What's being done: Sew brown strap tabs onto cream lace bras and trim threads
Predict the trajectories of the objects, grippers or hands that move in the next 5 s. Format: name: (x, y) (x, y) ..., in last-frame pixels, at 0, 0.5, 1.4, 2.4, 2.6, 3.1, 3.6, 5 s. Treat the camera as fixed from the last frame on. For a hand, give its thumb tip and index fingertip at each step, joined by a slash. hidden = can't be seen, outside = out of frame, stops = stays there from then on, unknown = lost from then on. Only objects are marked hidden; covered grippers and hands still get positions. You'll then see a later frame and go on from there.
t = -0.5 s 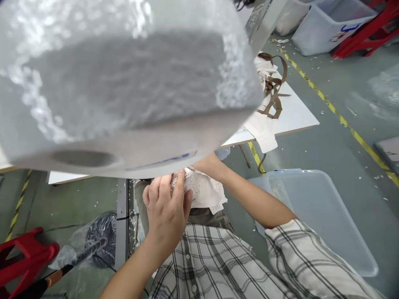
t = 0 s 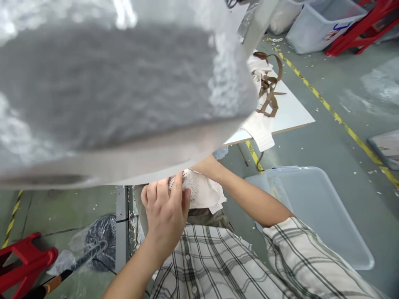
cream lace bra with brown straps: (199, 190) (202, 191) (190, 191) (208, 192) (206, 196) (204, 201) (196, 202) (176, 217)
left hand: (185, 189)/(180, 172) (184, 191)/(180, 172) (171, 183)/(162, 176) (182, 196)/(195, 194) (171, 206)/(176, 223) (181, 262)/(177, 269) (145, 204)/(156, 218) (123, 282)/(131, 288)

